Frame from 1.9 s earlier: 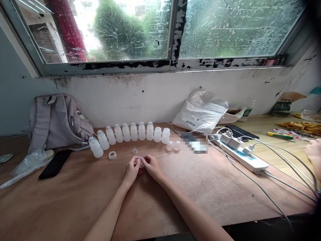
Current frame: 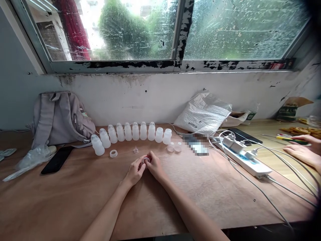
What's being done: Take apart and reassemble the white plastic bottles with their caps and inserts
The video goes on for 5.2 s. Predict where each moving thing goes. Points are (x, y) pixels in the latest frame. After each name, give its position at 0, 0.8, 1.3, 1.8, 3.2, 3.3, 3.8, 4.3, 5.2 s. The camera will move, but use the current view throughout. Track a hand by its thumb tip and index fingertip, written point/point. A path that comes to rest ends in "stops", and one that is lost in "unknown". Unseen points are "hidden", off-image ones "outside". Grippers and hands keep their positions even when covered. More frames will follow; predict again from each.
white plastic bottle: (159, 135) (159, 135) (159, 135) (158, 135) (145, 156) stops
white screw collar: (143, 161) (141, 159) (139, 158) (135, 159) (134, 155) stops
clear nipple insert: (143, 160) (141, 158) (139, 156) (135, 156) (130, 155) stops
left hand: (145, 165)/(148, 156) (141, 161)/(142, 156) (138, 158)/(139, 154) (133, 153)/(133, 154) (131, 153)/(133, 154) (130, 152)/(132, 154) (131, 154)/(132, 153) (130, 155)/(128, 149) (133, 154)/(134, 152)
right hand: (147, 160)/(148, 160) (144, 158)/(144, 158) (152, 152)/(154, 146) (159, 135)/(159, 132) (151, 161)/(147, 151) (151, 161)/(147, 151) (151, 161)/(147, 151) (152, 161)/(147, 152) (148, 162)/(147, 153)

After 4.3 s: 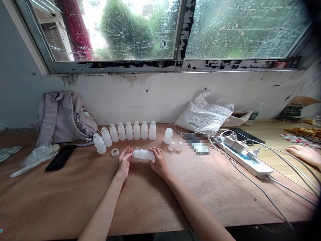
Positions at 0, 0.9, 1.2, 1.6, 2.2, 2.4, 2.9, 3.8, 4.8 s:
white plastic bottle: (146, 155) (147, 156) (144, 158) (139, 164) (140, 162) (139, 161) (135, 162) (145, 165) (144, 166)
white screw collar: (136, 154) (136, 154) (134, 153) (130, 158) (133, 152) (131, 151) (134, 149) (152, 155) (151, 157)
clear nipple insert: (132, 153) (132, 153) (131, 151) (125, 155) (129, 148) (128, 147) (134, 144) (154, 152) (154, 153)
clear dome cap: (171, 147) (171, 147) (171, 147) (171, 147) (171, 147) (171, 147) (165, 150) (156, 151) (155, 153)
left hand: (132, 153)/(130, 148) (134, 152)/(135, 151) (131, 151)/(135, 150) (132, 153)/(133, 154) (135, 152)/(139, 150) (137, 154)/(139, 153) (138, 155)/(140, 152) (151, 168)/(147, 160) (149, 164)/(149, 160)
right hand: (153, 160)/(148, 150) (149, 160)/(148, 151) (144, 163)/(146, 155) (137, 170)/(140, 164) (145, 156)/(140, 161) (148, 154)/(145, 156) (168, 146)/(171, 142) (158, 147)/(159, 149) (158, 150)/(155, 149)

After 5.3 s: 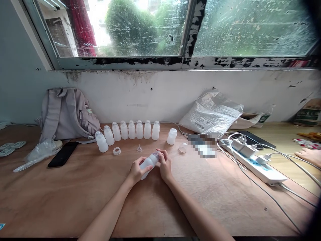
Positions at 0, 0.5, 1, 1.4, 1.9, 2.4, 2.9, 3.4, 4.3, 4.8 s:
white plastic bottle: (147, 167) (145, 162) (148, 162) (160, 136) (163, 135) stops
white screw collar: (154, 158) (150, 152) (155, 154) (163, 130) (165, 128) stops
white screw collar: (117, 151) (117, 151) (117, 151) (117, 151) (117, 151) (126, 154) (130, 153) (136, 153) (139, 156) (139, 156)
clear nipple insert: (156, 155) (152, 148) (158, 151) (165, 127) stops
clear dome cap: (157, 155) (152, 148) (158, 151) (165, 127) (166, 125) stops
left hand: (152, 166)/(150, 163) (149, 162)/(147, 156) (151, 167)/(148, 154) (136, 156)/(135, 150) (126, 156)/(121, 147) (129, 156)/(127, 148) (131, 155)/(130, 149) (137, 155)/(136, 149) (137, 153)/(141, 151) (139, 154)/(140, 152)
right hand: (160, 153)/(156, 151) (151, 156)/(150, 149) (156, 153)/(156, 149) (161, 130)/(164, 125) (164, 128)/(166, 123) (143, 146)/(142, 140) (138, 157)/(138, 148) (140, 156)/(139, 154) (141, 154)/(141, 150) (140, 154)/(139, 153)

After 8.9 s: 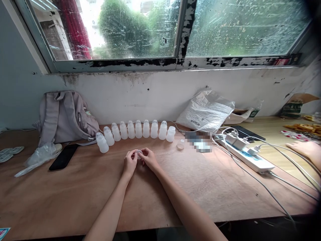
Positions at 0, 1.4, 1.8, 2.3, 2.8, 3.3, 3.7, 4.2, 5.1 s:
white plastic bottle: (171, 135) (171, 135) (171, 135) (171, 135) (170, 135) (147, 158) (148, 158) (150, 158) (153, 151)
white screw collar: (138, 153) (140, 154) (139, 154) (133, 151) (132, 155) (133, 152) (138, 152) (139, 153) (143, 150)
clear nipple insert: (138, 153) (140, 154) (139, 154) (133, 151) (132, 154) (132, 152) (135, 150) (136, 151) (139, 148)
left hand: (137, 153)/(138, 151) (140, 156)/(141, 151) (137, 155)/(138, 153) (132, 152)/(132, 151) (132, 153)/(130, 150) (131, 150)/(133, 148) (136, 151)/(137, 147) (139, 152)/(133, 146) (138, 149)/(138, 144)
right hand: (140, 153)/(140, 153) (142, 154)/(143, 154) (140, 155)/(141, 155) (168, 139)/(178, 135) (167, 137)/(173, 134) (148, 162)/(149, 154) (149, 162)/(148, 152) (150, 161)/(150, 152) (152, 154)/(153, 153)

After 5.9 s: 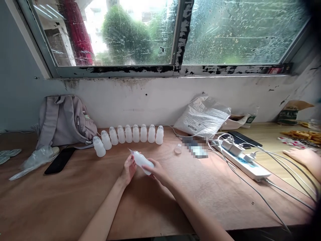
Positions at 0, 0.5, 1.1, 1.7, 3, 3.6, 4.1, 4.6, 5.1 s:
white plastic bottle: (145, 165) (141, 172) (142, 164) (137, 166) (142, 170) (139, 173) (141, 167) (137, 163) (138, 163)
white screw collar: (136, 156) (132, 164) (136, 152) (140, 153) (150, 159) (148, 161) (147, 154) (139, 150) (141, 151)
clear nipple insert: (132, 152) (127, 160) (134, 147) (142, 148) (153, 156) (151, 157) (149, 149) (140, 146) (142, 146)
clear dome cap: (178, 149) (178, 149) (178, 149) (170, 151) (154, 155) (151, 157) (149, 149) (140, 146) (142, 146)
smartphone with lit screen: (196, 147) (196, 147) (196, 147) (196, 147) (196, 147) (196, 147) (196, 147) (191, 148) (177, 143)
left hand: (134, 156)/(137, 152) (135, 158)/(137, 161) (138, 157)/(142, 155) (138, 158)/(142, 160) (144, 163)/(148, 167) (140, 163)/(147, 166) (140, 158)/(147, 161) (135, 154)/(142, 156) (137, 156)/(143, 158)
right hand: (145, 166)/(143, 163) (138, 176)/(139, 169) (151, 155)/(147, 157) (175, 148)/(177, 142) (156, 154)/(153, 150) (154, 157)/(151, 152) (165, 152)/(167, 146) (189, 153)/(200, 149) (175, 149)/(186, 144)

